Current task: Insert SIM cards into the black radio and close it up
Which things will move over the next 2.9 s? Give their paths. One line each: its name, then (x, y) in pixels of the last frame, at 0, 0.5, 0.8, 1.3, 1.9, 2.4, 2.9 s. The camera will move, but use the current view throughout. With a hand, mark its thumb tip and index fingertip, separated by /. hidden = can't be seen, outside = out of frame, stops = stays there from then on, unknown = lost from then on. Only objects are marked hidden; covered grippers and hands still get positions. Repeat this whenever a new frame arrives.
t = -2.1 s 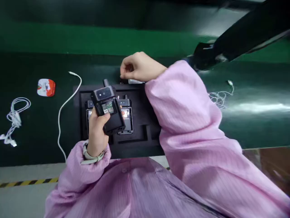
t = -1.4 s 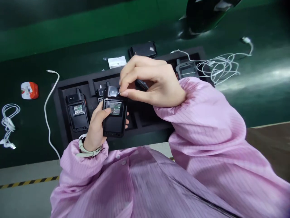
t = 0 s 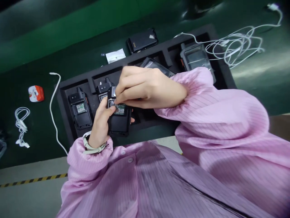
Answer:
black handheld radio: (120, 111) (120, 108) (120, 109) (119, 116) stops
small SIM card: (115, 104) (117, 109) (117, 111) (117, 115) hidden hidden hidden
left hand: (117, 104)/(118, 99) (118, 109)/(119, 97) (118, 112)/(120, 100) (114, 117)/(119, 104) (113, 116)/(122, 105) stops
right hand: (117, 98)/(115, 105) (122, 110)/(122, 113) (122, 113)/(119, 112) (124, 123)/(120, 117) (125, 122)/(120, 118) (125, 123)/(121, 119) (124, 122)/(121, 116)

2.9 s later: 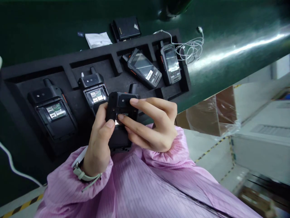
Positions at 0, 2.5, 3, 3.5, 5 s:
black handheld radio: (122, 119) (121, 118) (122, 118) (118, 114) hidden
left hand: (113, 119)/(124, 104) (108, 115)/(119, 105) (109, 115)/(122, 103) (103, 109)/(115, 101) unknown
right hand: (129, 124)/(121, 117) (130, 124)/(122, 117) (126, 123)/(120, 118) (124, 119)/(116, 111) (99, 56)/(98, 58)

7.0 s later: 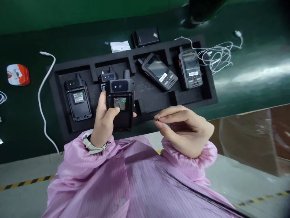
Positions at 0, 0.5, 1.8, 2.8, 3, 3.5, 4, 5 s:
black handheld radio: (121, 105) (122, 109) (117, 101) (117, 103) (117, 104) (117, 105) (116, 110) (115, 102)
small SIM card: (158, 119) (157, 121) (143, 95) (145, 95) (145, 95) (145, 95) (145, 95) hidden
left hand: (121, 108)/(119, 94) (121, 113)/(121, 91) (111, 99)/(115, 90) (99, 99)/(112, 91) (99, 100)/(113, 94) (102, 103)/(115, 92) (91, 111)/(106, 97) (93, 97)/(111, 89)
right hand: (153, 122)/(159, 125) (152, 125)/(158, 126) (141, 98)/(140, 96) (117, 107)/(118, 86) (115, 108)/(118, 89) (119, 108)/(117, 96) (118, 118)/(114, 94) (147, 93)/(149, 93)

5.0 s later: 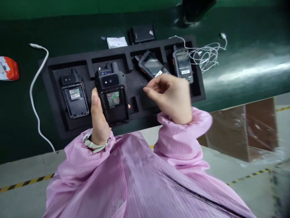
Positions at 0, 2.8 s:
left hand: (91, 93)/(109, 86) (93, 89)/(114, 80)
right hand: (143, 90)/(146, 90) (124, 118)/(117, 113)

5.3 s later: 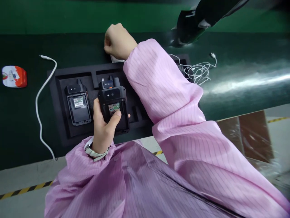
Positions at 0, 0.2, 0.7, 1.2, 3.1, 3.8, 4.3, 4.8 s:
right hand: (109, 45)/(109, 47) (115, 33)/(117, 39) (137, 117)/(123, 114) (135, 117)/(128, 118) (131, 118)/(123, 114) stops

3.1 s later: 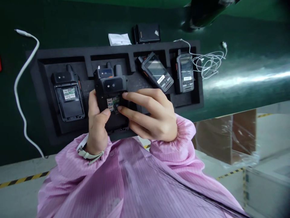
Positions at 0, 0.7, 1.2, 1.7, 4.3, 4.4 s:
black handheld radio: (114, 104) (114, 104) (114, 104) hidden (110, 104) (107, 101)
right hand: (130, 115)/(121, 110) (127, 115)/(120, 109) (127, 115)/(119, 109) (130, 115)/(121, 109) (140, 104)/(134, 77) (176, 80)/(177, 66)

